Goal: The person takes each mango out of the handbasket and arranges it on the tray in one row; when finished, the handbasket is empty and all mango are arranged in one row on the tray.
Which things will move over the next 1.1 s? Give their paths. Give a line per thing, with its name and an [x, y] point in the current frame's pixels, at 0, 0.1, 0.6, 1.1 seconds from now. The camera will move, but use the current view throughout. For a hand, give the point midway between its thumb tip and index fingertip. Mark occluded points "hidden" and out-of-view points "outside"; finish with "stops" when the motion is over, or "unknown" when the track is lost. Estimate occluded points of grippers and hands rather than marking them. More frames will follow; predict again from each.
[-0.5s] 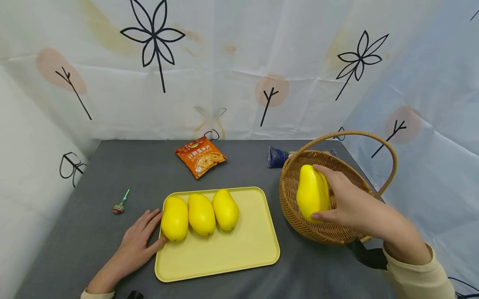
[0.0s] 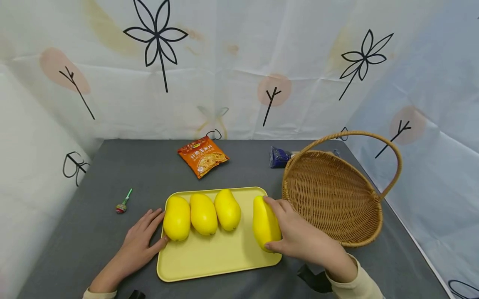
yellow mango: [266, 223] [263, 223] [256, 221] [253, 212]
right hand: [262, 221] [258, 222] [257, 220] [255, 212]

